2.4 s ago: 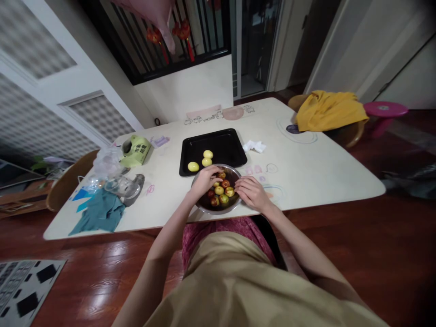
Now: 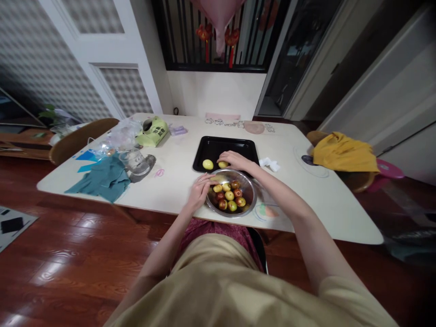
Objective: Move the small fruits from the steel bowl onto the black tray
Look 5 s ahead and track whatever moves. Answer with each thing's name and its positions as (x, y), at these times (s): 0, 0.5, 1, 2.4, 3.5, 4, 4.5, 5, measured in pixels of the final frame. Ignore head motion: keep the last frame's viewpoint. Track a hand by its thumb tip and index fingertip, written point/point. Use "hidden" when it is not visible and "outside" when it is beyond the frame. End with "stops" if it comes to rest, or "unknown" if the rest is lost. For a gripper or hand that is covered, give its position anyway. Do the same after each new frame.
yellow lemon: (223, 163) (229, 183) (224, 189) stops
yellow lemon: (224, 157) (224, 157) (224, 157) (228, 157) (235, 187) stops
left hand: (209, 183)/(219, 185) (208, 183)/(219, 188) (208, 183)/(218, 188) (208, 183)/(219, 188) (208, 183)/(219, 188) (206, 170)/(208, 165) (210, 166)/(214, 160) (210, 163)/(212, 159)
right hand: (223, 168)/(217, 164) (227, 191)/(222, 179) (223, 197)/(216, 185) (229, 163)/(224, 155) (236, 193)/(228, 182) (246, 193)/(242, 183) (251, 197)/(245, 192) (251, 197)/(244, 195)

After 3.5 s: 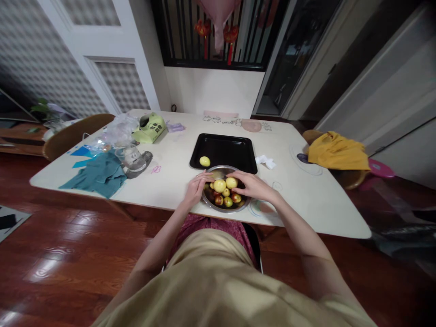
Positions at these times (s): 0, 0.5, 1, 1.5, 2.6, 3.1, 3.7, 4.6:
yellow lemon: (204, 161) (205, 161) (206, 162) (204, 159) (229, 193) stops
left hand: (204, 179)/(215, 183) (203, 166)/(205, 161) (207, 162)/(211, 156) (207, 160)/(209, 156) (234, 201)/(233, 188) (234, 200)/(232, 189) (233, 201)/(233, 186) (201, 177)/(208, 176)
right hand: (232, 189)/(225, 178) (242, 189)/(238, 179) (247, 192)/(241, 188) (246, 193)/(240, 191) stops

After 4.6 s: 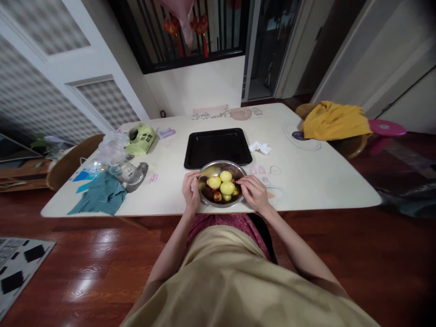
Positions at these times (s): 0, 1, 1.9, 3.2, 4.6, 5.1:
steel bowl: (222, 183) (222, 184) (224, 183) (213, 144) hidden hidden
left hand: (195, 178)/(202, 176) (197, 177)/(204, 175) (215, 185)/(214, 170) (215, 156)/(207, 142) (217, 159)/(208, 142) (217, 160)/(211, 145)
right hand: (242, 186)/(234, 185) (247, 181)/(242, 178) (241, 191)/(239, 195) (219, 140)/(221, 144) unknown

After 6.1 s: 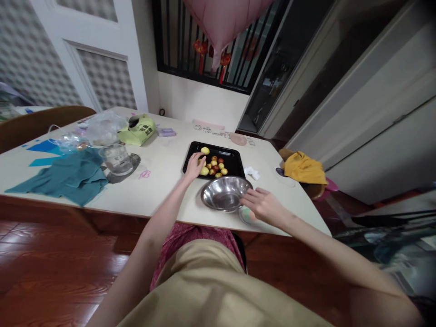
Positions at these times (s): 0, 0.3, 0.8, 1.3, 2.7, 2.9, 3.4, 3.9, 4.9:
small yellow-green fruit: (224, 171) (224, 171) (224, 171) (227, 172) (220, 193) stops
small mottled red-yellow fruit: hidden hidden hidden hidden (216, 157) (216, 157) (216, 157) (214, 155) (215, 187)
left hand: (205, 157)/(206, 155) (201, 155)/(203, 153) (208, 160)/(211, 160) (212, 165)/(214, 168) (209, 167)/(210, 170) (205, 164)/(207, 163) (210, 158)/(215, 156) (209, 157)/(214, 157) (212, 191)/(217, 186)
right hand: (248, 202)/(241, 207) (234, 212)/(229, 215) (229, 171)/(224, 170) (226, 175)/(224, 170) (227, 196)/(225, 196) (232, 207)/(226, 205) (231, 206)/(224, 203) stops

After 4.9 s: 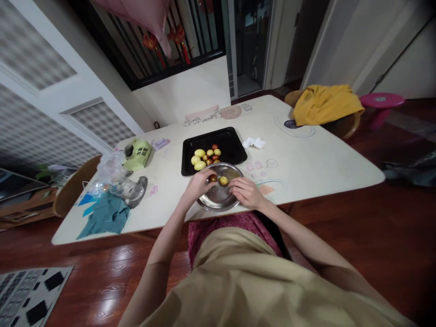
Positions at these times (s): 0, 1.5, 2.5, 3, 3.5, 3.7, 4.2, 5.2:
small yellow-green fruit: (217, 152) (217, 152) (217, 152) (217, 152) (221, 174) (224, 184) (230, 188) (222, 198)
left hand: (215, 183)/(218, 176) (212, 181)/(216, 178) (213, 154)/(221, 153) (215, 153)/(221, 152) (221, 178)/(226, 173) (225, 188)/(231, 184) (230, 191)/(235, 189) (209, 180)/(211, 177)

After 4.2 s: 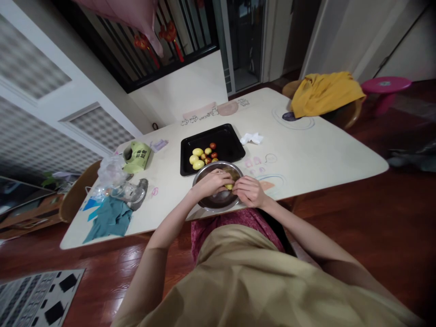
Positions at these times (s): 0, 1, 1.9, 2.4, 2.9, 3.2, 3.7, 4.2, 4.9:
small yellow-green fruit: (229, 186) (221, 196) (208, 196) (206, 194) (200, 198) (200, 198) (200, 198) (200, 198) hidden
small dark red fruit: (213, 145) (213, 145) (213, 145) (213, 145) (213, 145) (213, 145) (215, 146) (218, 154) (213, 192)
left hand: (229, 189)/(234, 186) (207, 179)/(209, 176) (198, 190)/(206, 190) (200, 191)/(208, 195) (202, 191)/(211, 195) (203, 192)/(211, 195) (203, 193)/(211, 196) (203, 193)/(212, 196) (197, 192)/(207, 197)
right hand: (236, 194)/(231, 197) (231, 191)/(230, 196) (217, 198)/(208, 192) (216, 194)/(209, 192) (214, 173)/(213, 171) (220, 149)/(214, 147) (216, 151)/(213, 147) (220, 160)/(214, 153) (217, 192)/(208, 192)

